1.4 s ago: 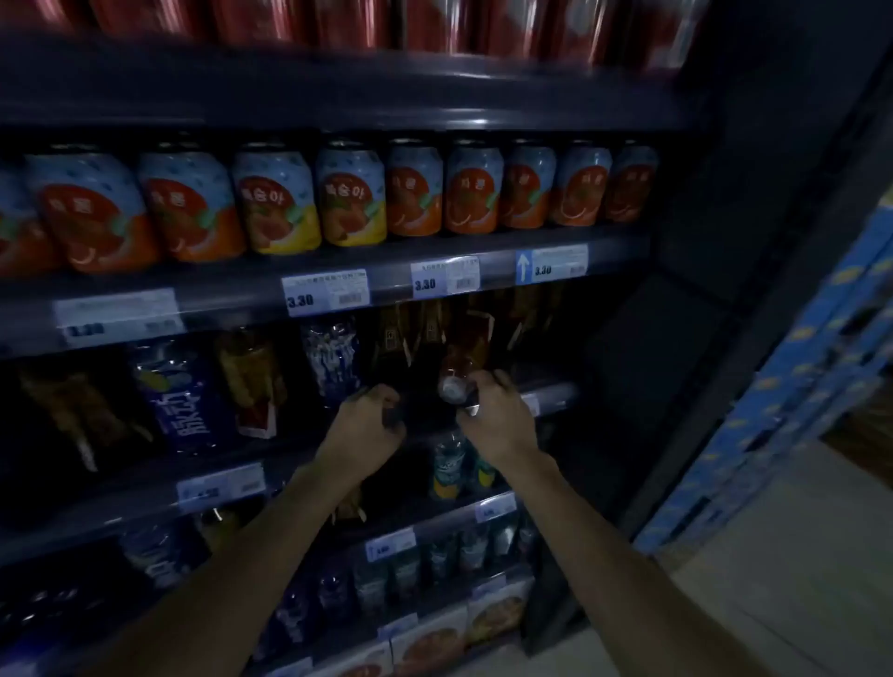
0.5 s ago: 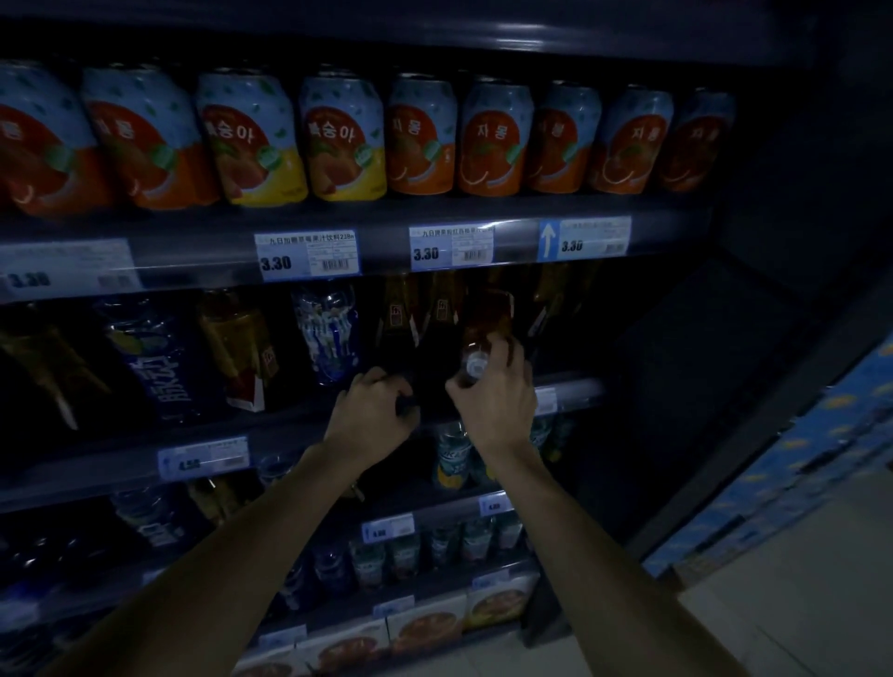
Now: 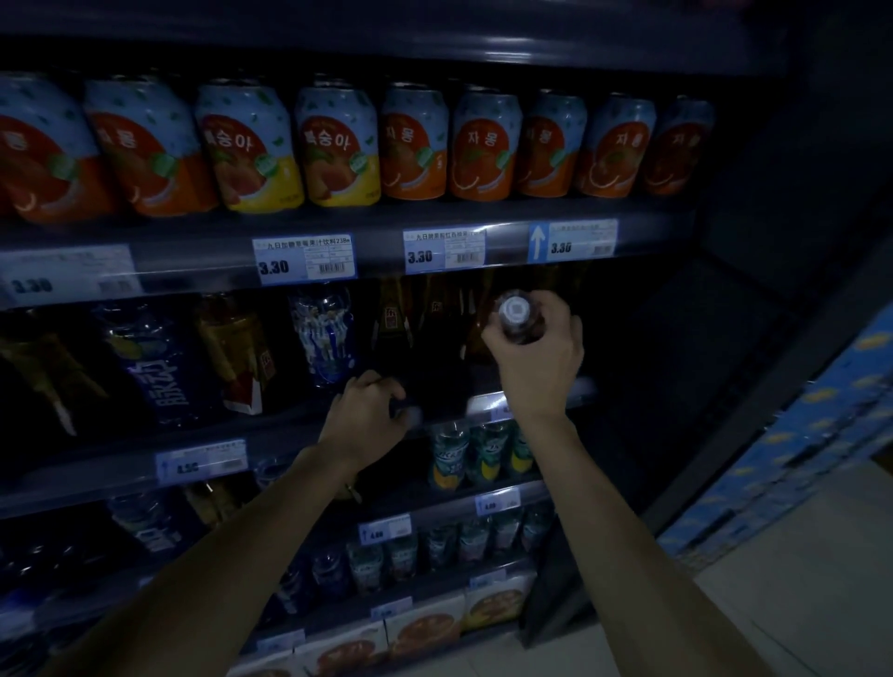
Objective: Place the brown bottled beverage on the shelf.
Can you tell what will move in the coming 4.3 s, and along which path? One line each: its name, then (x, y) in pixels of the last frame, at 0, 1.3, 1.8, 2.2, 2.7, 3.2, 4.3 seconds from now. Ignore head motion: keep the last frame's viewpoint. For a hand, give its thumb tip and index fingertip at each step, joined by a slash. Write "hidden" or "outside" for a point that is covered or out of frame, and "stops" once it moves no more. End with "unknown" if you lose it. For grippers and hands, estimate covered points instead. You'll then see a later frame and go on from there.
brown tea bottle with white cap: (508, 318) (487, 318) (494, 310) (493, 309) (490, 306) (488, 306) (455, 309)
left hand: (406, 410)/(402, 399) (433, 396)/(426, 388) (437, 398)/(427, 386) (439, 397)/(429, 384) (440, 393)/(431, 388) (434, 382)/(422, 356) (18, 462)/(12, 431)
right hand: (491, 325)/(523, 301) (473, 352)/(514, 325) (473, 335)/(510, 326) (478, 338)/(508, 326) (473, 324)/(505, 320) (470, 340)/(496, 335) (177, 411)/(212, 378)

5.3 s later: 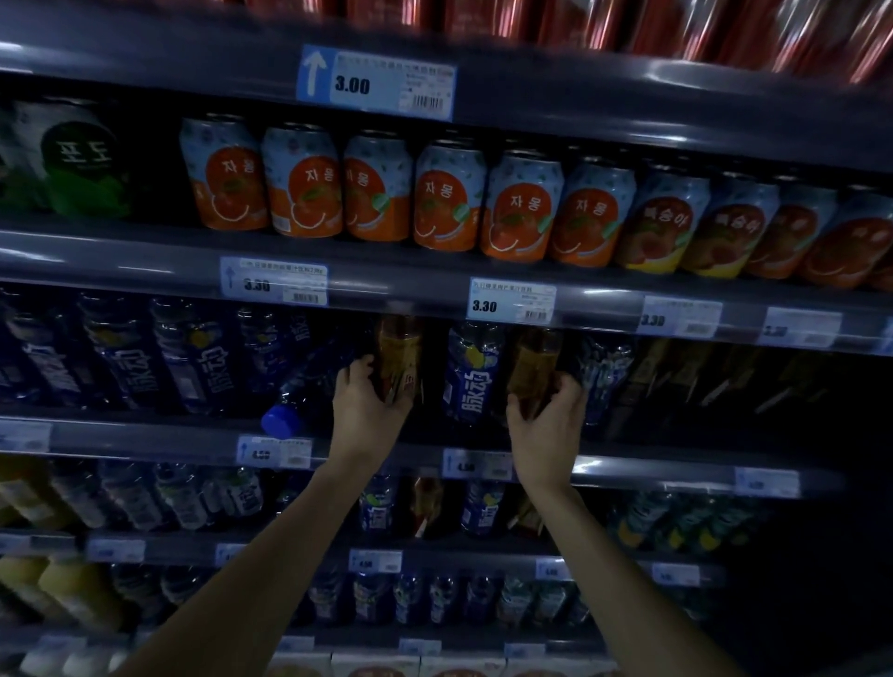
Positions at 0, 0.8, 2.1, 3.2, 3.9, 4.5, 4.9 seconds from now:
brown tea bottle with white cap: (399, 357) (397, 355) (400, 359) (439, 395) (649, 433) (753, 406) (777, 391)
brown tea bottle with white cap: (533, 368) (534, 369) (535, 374) (566, 398) (770, 447) (867, 420) (871, 404)
left hand: (411, 387)/(372, 354) (408, 379)/(364, 348) (422, 383)/(375, 349) (459, 439)/(428, 388) (670, 474)/(626, 422) (777, 438)/(725, 396) (801, 416)/(727, 367)
right hand: (511, 395)/(550, 374) (504, 390)/(553, 366) (501, 395)/(544, 383) (526, 432)/(579, 415) (727, 478)/(782, 472) (826, 450)/(867, 445) (837, 419)/outside

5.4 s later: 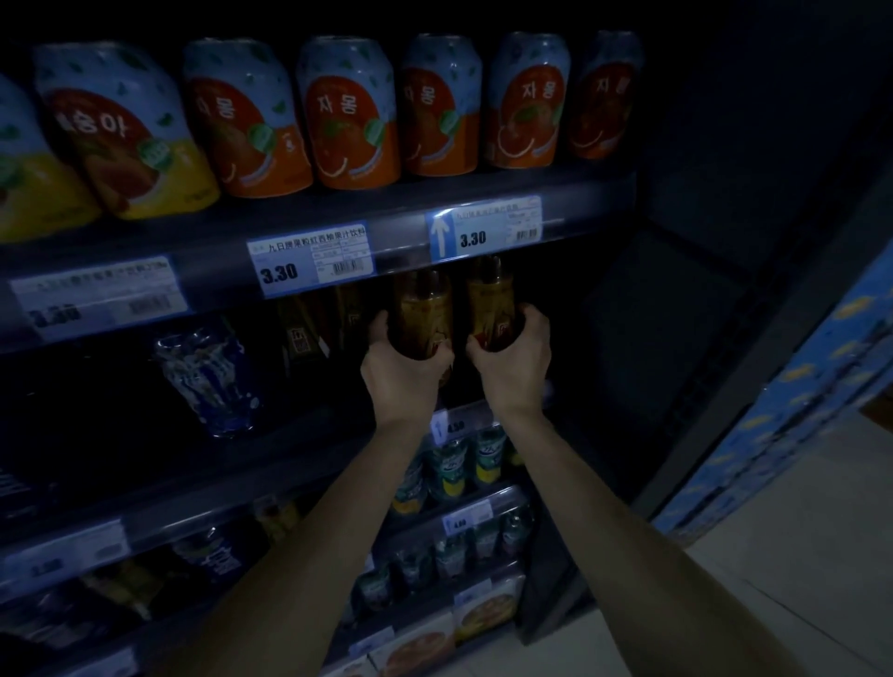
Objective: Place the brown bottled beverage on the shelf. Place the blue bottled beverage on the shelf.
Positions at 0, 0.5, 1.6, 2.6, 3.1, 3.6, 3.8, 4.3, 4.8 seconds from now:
brown tea bottle with white cap: (423, 321) (432, 326) (453, 316) (462, 325) stops
left hand: (449, 341)/(383, 312) (448, 369)/(388, 333) (464, 363)/(418, 324) (391, 388)/(364, 359) (40, 524)/(15, 478) outside outside outside outside
right hand: (467, 333)/(520, 304) (477, 352)/(527, 320) (488, 348)/(535, 321) (450, 384)/(476, 353) (157, 491)/(190, 433) outside outside outside outside

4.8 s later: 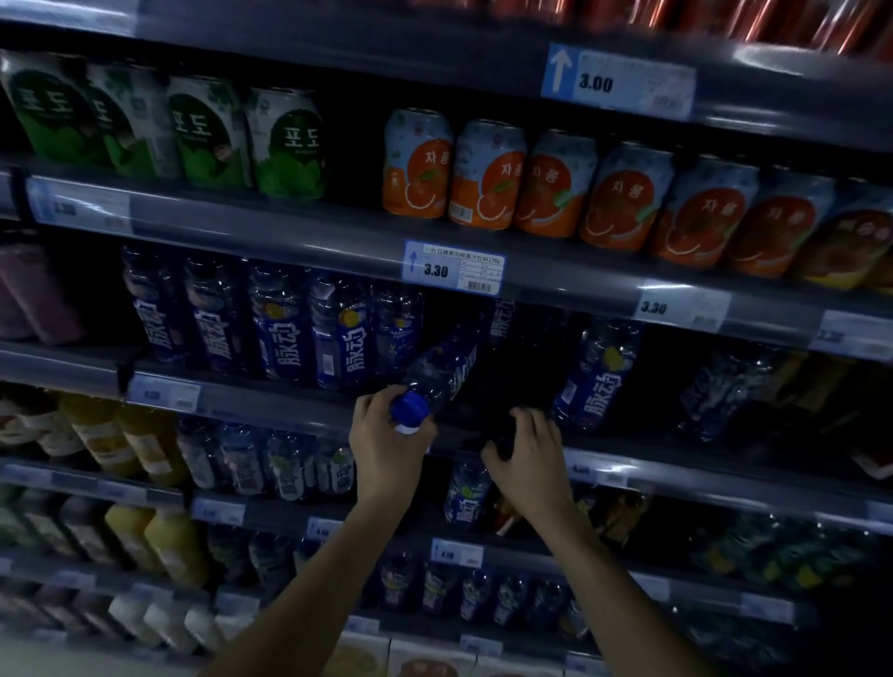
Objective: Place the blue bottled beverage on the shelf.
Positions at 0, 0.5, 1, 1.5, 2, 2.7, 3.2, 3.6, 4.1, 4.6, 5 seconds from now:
blue drink bottle with yellow fruit label: (438, 374) (432, 365) (436, 343) (446, 341) (449, 346) (447, 345) (459, 349) (475, 355) (506, 360) (520, 361) (520, 361)
left hand: (430, 416)/(409, 388) (436, 374)/(409, 344) (454, 310)/(418, 289) (471, 298)/(443, 288) (479, 317)/(428, 292) (459, 369)/(417, 341) (472, 376)/(436, 345) (484, 384)/(439, 351) (509, 392)/(470, 362) (483, 410)/(455, 381) (448, 465)/(426, 437)
right hand: (487, 440)/(512, 410) (494, 443)/(512, 413) (496, 441)/(513, 407) (498, 440)/(515, 405) (497, 444)/(513, 407) (497, 440)/(512, 404) (498, 444)/(512, 408) (499, 445)/(513, 411) (532, 457)/(547, 419) (533, 474)/(550, 434) (506, 500)/(527, 462)

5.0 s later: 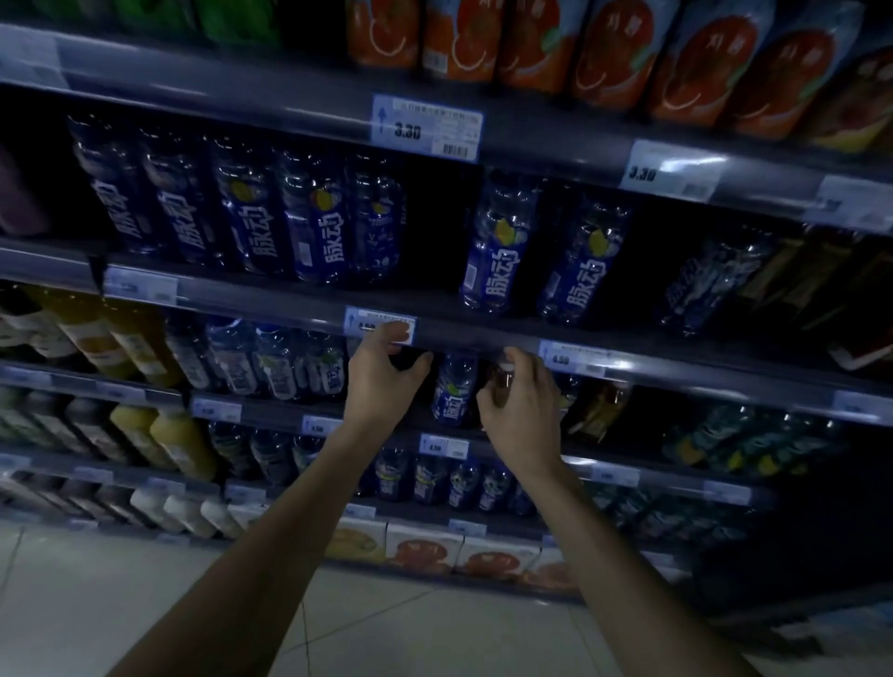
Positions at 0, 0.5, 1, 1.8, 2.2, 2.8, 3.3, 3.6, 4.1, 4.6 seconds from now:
blue drink bottle with lime label: hidden (374, 382) (374, 382) (374, 382) (368, 390) (364, 369) (374, 360) stops
left hand: (428, 351)/(407, 326) (385, 404)/(367, 385) (358, 425)/(344, 414) (371, 416)/(352, 404) (364, 419)/(349, 405) (369, 367)/(349, 352) (384, 345)/(361, 336) (384, 347)/(364, 338) (391, 374)/(355, 348) (387, 390)/(366, 372)
right hand: (485, 384)/(508, 351) (439, 424)/(457, 392) (391, 428)/(407, 404) (390, 427)/(403, 414) (393, 427)/(405, 412) (399, 446)/(417, 424) stops

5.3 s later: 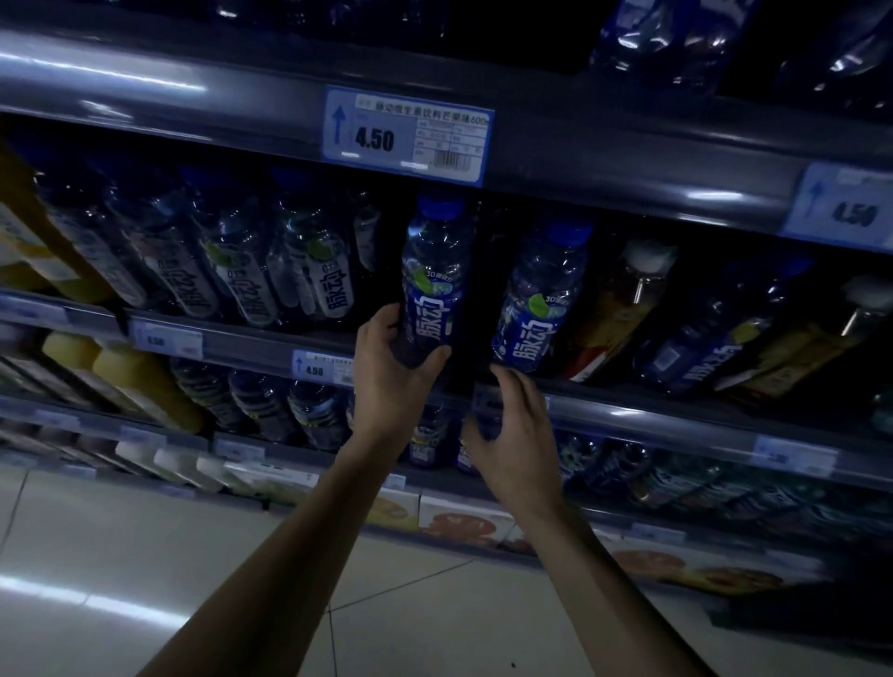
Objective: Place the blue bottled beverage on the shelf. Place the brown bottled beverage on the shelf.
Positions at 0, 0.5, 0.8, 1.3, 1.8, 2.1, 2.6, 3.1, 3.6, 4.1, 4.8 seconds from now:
brown tea bottle with white cap: (619, 313) (619, 313) (619, 313) (619, 309) (609, 303) (612, 314) (636, 332) (707, 346) outside hidden outside
brown tea bottle with white cap: (802, 346) (802, 346) (802, 346) (785, 350) (782, 343) (774, 346) (777, 359) outside outside outside outside
left hand: (445, 346)/(406, 309) (560, 385)/(536, 338) (647, 383)/(606, 331) (642, 349)/(593, 310) (632, 328)/(580, 320) (637, 350)/(578, 321) (655, 367)/(613, 333) (730, 418)/(653, 352) outside/(874, 242) unknown
right hand: (465, 413)/(493, 362) (595, 397)/(634, 360) (697, 383)/(742, 353) (751, 372)/(815, 362) (745, 361)/(811, 353) (735, 365)/(810, 352) (734, 379)/(802, 359) (822, 419)/outside outside unknown

